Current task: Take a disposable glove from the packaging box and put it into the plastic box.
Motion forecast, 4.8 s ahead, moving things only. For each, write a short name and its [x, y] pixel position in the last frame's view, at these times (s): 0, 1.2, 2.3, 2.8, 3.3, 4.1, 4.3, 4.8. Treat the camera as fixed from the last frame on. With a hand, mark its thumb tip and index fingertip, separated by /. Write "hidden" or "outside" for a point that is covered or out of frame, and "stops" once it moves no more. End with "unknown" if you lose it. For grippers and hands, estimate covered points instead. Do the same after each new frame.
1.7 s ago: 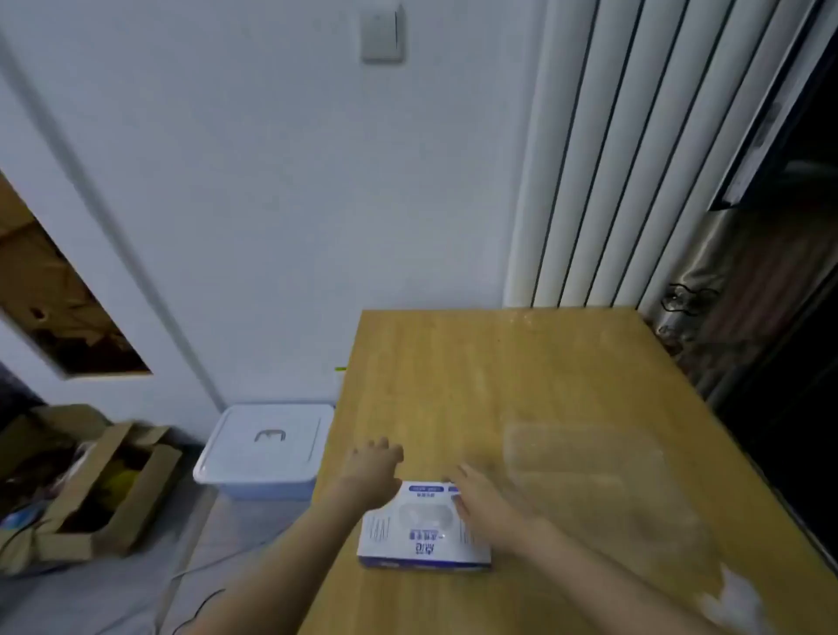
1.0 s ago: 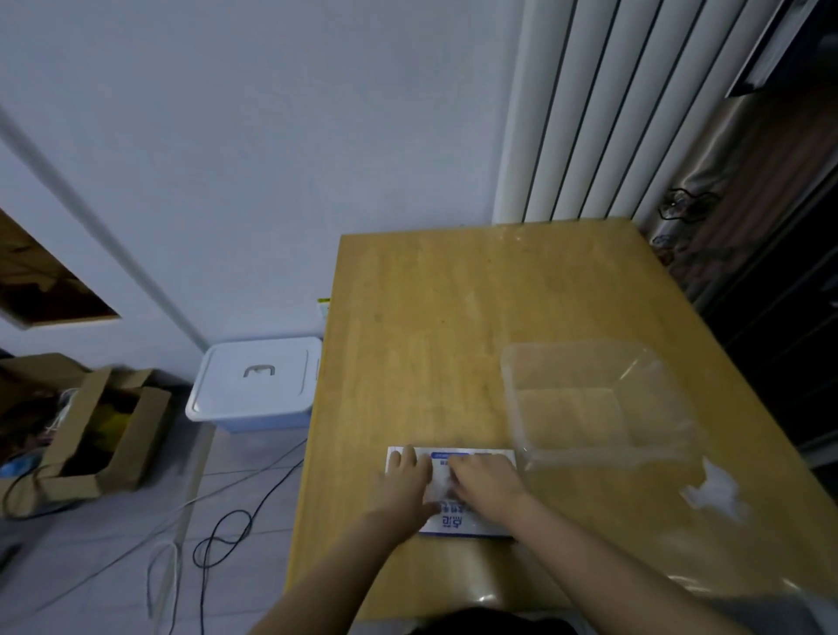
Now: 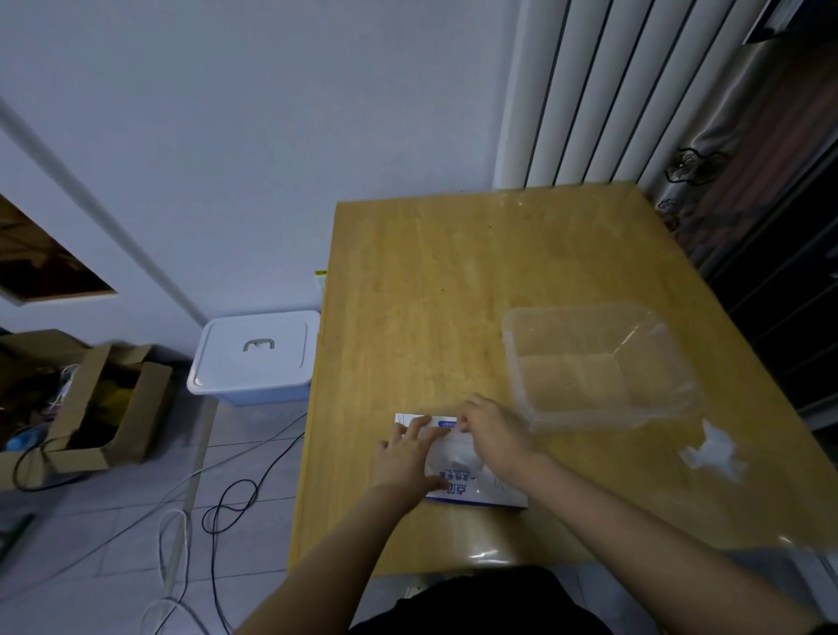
white and blue glove box: [458, 462] [471, 451] [482, 449] [482, 449] [478, 452] [495, 448] stops
clear disposable glove: [454, 450] [471, 442] [466, 435] [476, 431] [483, 434] [515, 426] [511, 420] [497, 430]
left hand: [449, 475]/[444, 420] [468, 464]/[444, 417] [449, 417]/[455, 429] [463, 416]/[469, 436] [470, 428]/[459, 421] [500, 419]/[496, 411] [507, 407]/[507, 414] [467, 404]/[479, 410]
right hand: [465, 422]/[456, 416] [482, 426]/[483, 425] [473, 434]/[471, 411] [475, 401]/[474, 408] [477, 399]/[482, 414] [518, 393]/[492, 388] [510, 394]/[492, 379] [518, 413]/[523, 429]

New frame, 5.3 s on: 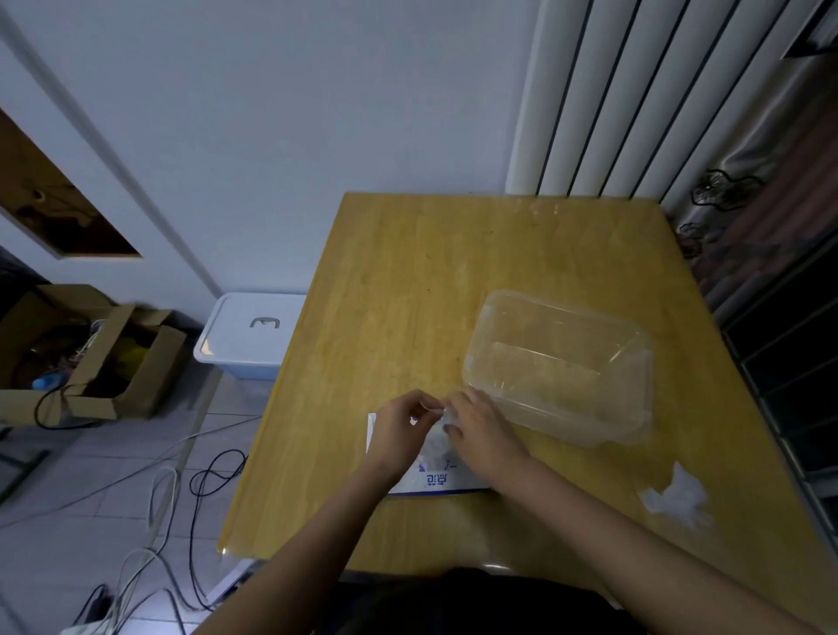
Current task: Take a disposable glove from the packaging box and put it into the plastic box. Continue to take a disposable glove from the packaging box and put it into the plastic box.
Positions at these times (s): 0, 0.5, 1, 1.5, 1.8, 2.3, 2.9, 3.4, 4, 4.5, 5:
white and blue glove box: [437, 456] [429, 468] [434, 464] [436, 470] [435, 471] [443, 451] [419, 428] stops
clear disposable glove: [439, 439] [441, 441] [453, 442] [474, 421] [476, 422] [506, 366] [528, 350] [524, 368] [562, 287] [556, 348] [559, 367]
left hand: [435, 411]/[442, 414] [433, 444]/[435, 418] [432, 442]/[436, 415] [458, 450]/[453, 413] [466, 430]/[459, 416] [424, 431]/[436, 413] [496, 360]/[492, 349] [511, 328]/[503, 330] [516, 247]/[532, 243] [506, 354]/[513, 354] [511, 363]/[515, 356]
right hand: [447, 416]/[440, 400] [444, 429]/[447, 441] [463, 410]/[460, 425] [482, 372]/[481, 380] [474, 398]/[477, 372] [536, 330]/[542, 323] [548, 322]/[557, 316] [515, 353]/[526, 299] [607, 260]/[607, 255] [550, 386]/[533, 384] [539, 383]/[538, 382]

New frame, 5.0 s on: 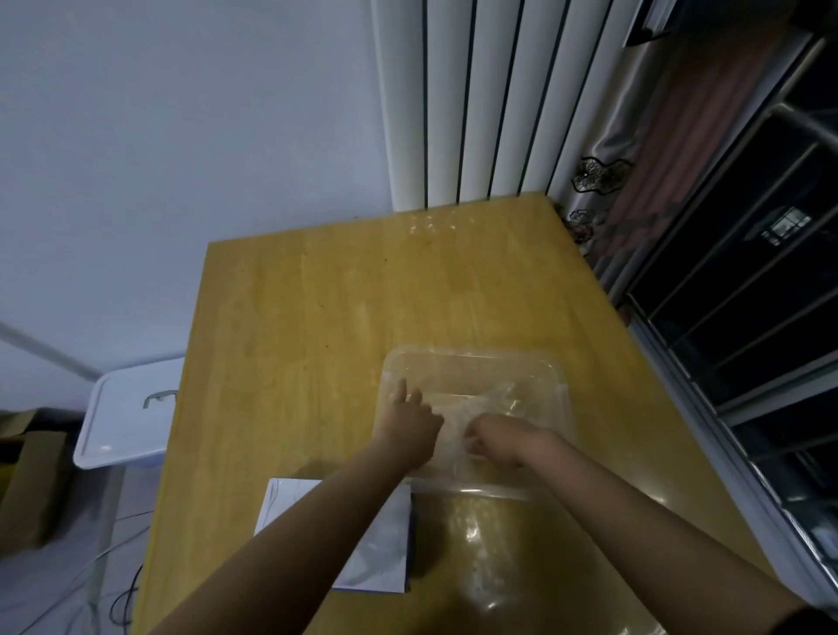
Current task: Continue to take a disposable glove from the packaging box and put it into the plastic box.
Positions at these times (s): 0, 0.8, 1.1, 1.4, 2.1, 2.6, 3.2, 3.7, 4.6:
white and blue glove box: [343, 539] [343, 539] [331, 537] [334, 536] [370, 540] stops
clear disposable glove: [373, 543] [373, 543] [373, 543] [374, 541] [392, 538] [406, 483] [431, 470] [446, 438] [438, 441]
left hand: [428, 427]/[433, 411] [333, 477]/[350, 453] [334, 538]/[339, 503] [342, 520]/[334, 495] [388, 538]/[369, 494] [390, 551]/[369, 495] [420, 447]/[420, 461] [367, 430]/[369, 439] [421, 415]/[435, 424]
right hand: [463, 441]/[463, 433] [425, 485]/[406, 457] [371, 561]/[354, 508] [383, 501]/[380, 501] [400, 509]/[389, 496] [468, 410]/[454, 417] [469, 438]/[475, 427] [502, 376]/[496, 362] [436, 454]/[435, 402]

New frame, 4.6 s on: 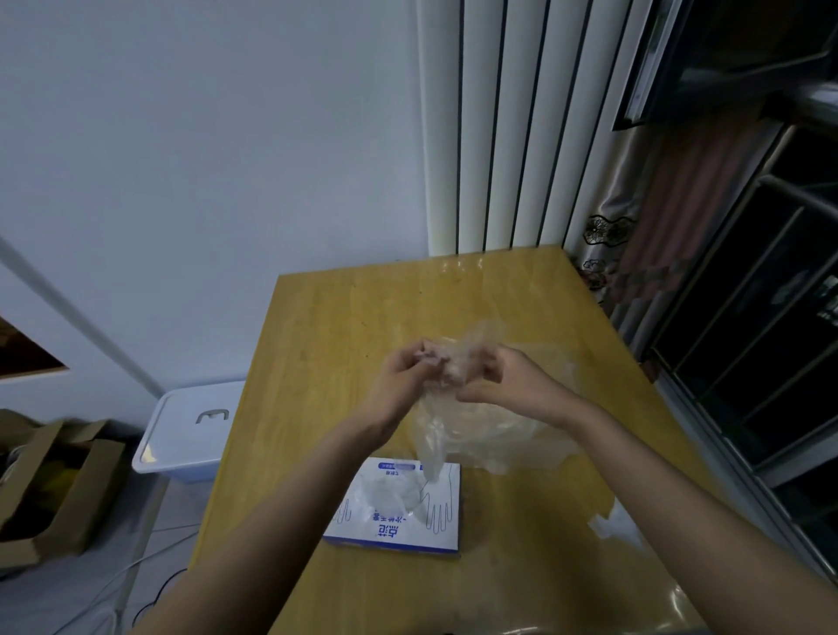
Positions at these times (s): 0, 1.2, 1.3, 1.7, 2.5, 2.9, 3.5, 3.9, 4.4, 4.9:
clear disposable glove: [453, 386] [509, 303] [507, 318] [502, 395] [500, 412] stops
clear disposable glove: [394, 494] [394, 494] [394, 494] [394, 494] [394, 494] [394, 494] [412, 503] [403, 504] stops
left hand: [441, 361]/[450, 366] [454, 312]/[459, 306] [458, 347]/[464, 348] [452, 408]/[454, 406] [474, 397]/[489, 382] [370, 422]/[381, 405] [404, 485]/[397, 468] [407, 517]/[402, 480] [405, 520]/[402, 477] [403, 525]/[399, 483]
right hand: [451, 393]/[452, 362] [535, 314]/[523, 318] [534, 360]/[519, 361] [513, 434]/[505, 429] [502, 391]/[492, 382] [416, 449]/[407, 444] [429, 479]/[415, 462] [409, 482]/[405, 475] [408, 489]/[395, 471] [419, 473]/[417, 474]

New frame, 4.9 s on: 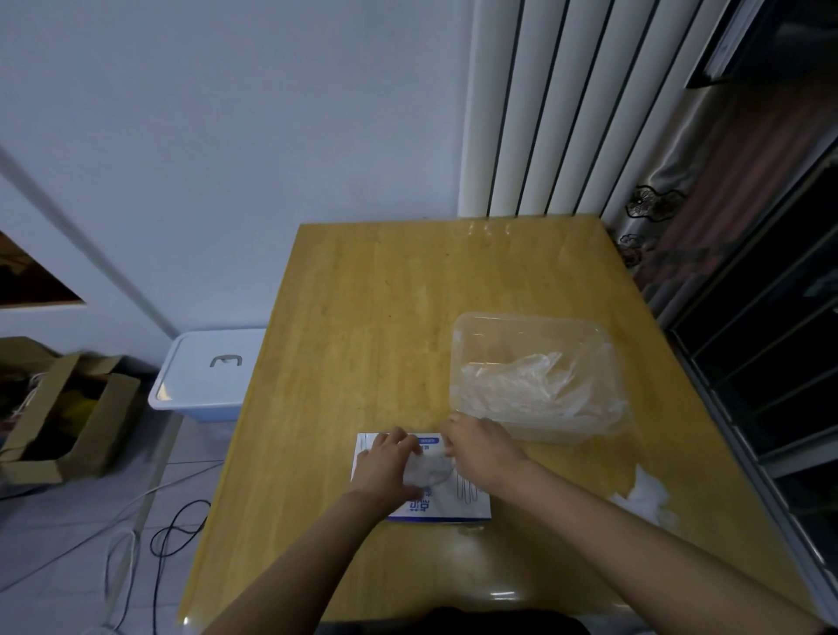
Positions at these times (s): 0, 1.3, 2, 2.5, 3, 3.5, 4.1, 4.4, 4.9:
white and blue glove box: [420, 478] [434, 485] stops
clear disposable glove: [431, 467] [418, 467] [440, 472] [445, 463] [453, 449] [478, 419] [480, 367] [497, 361] [513, 365]
left hand: [424, 488]/[421, 446] [422, 476]/[413, 449] [438, 468]/[426, 438] [435, 474]/[431, 440] [432, 468]/[433, 435] [431, 467]/[430, 422] [462, 367]/[461, 383] [455, 370]/[454, 377] [502, 334]/[498, 337]
right hand: [446, 440]/[443, 441] [420, 440]/[423, 443] [429, 456]/[433, 431] [463, 422]/[456, 433] [475, 413]/[465, 415] [493, 343]/[489, 360] [479, 378]/[498, 380] [532, 349]/[530, 374] [499, 343]/[498, 299]

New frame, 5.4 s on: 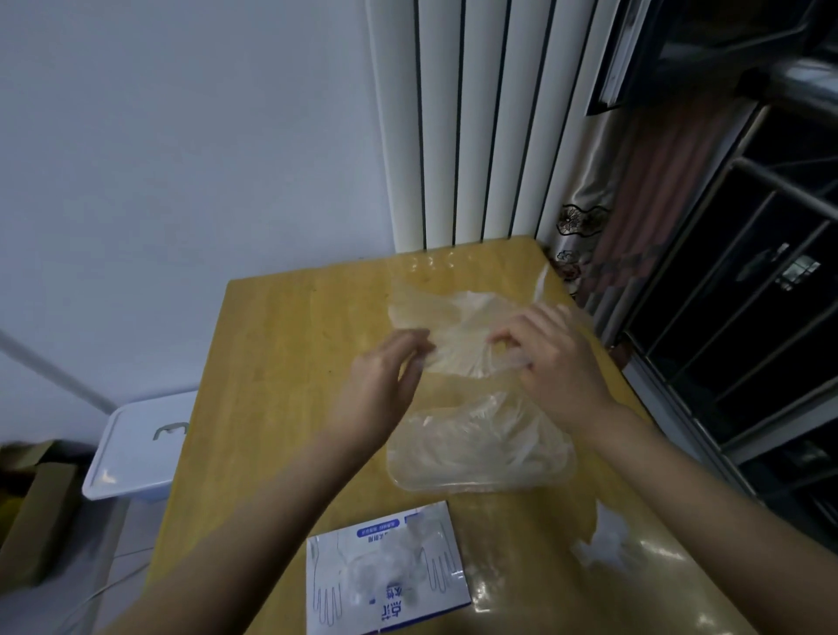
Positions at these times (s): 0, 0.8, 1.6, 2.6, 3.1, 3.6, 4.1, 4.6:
clear disposable glove: [463, 333] [470, 439] [476, 434] stops
clear disposable glove: [384, 566] [384, 566] [384, 566] [402, 552] [413, 547] [396, 548] [411, 548] [422, 527]
left hand: [421, 355]/[431, 344] [438, 424]/[437, 420] [394, 429]/[410, 399] [400, 562]/[392, 518] [401, 561]/[392, 516] [392, 556]/[385, 520] [394, 561]/[386, 513] [405, 537]/[394, 524]
right hand: [523, 343]/[497, 338] [468, 418]/[451, 403] [423, 414]/[417, 393] [402, 518]/[392, 513] [430, 510]/[407, 506] [396, 533]/[403, 527] [420, 510]/[429, 533] [424, 487]/[432, 505]

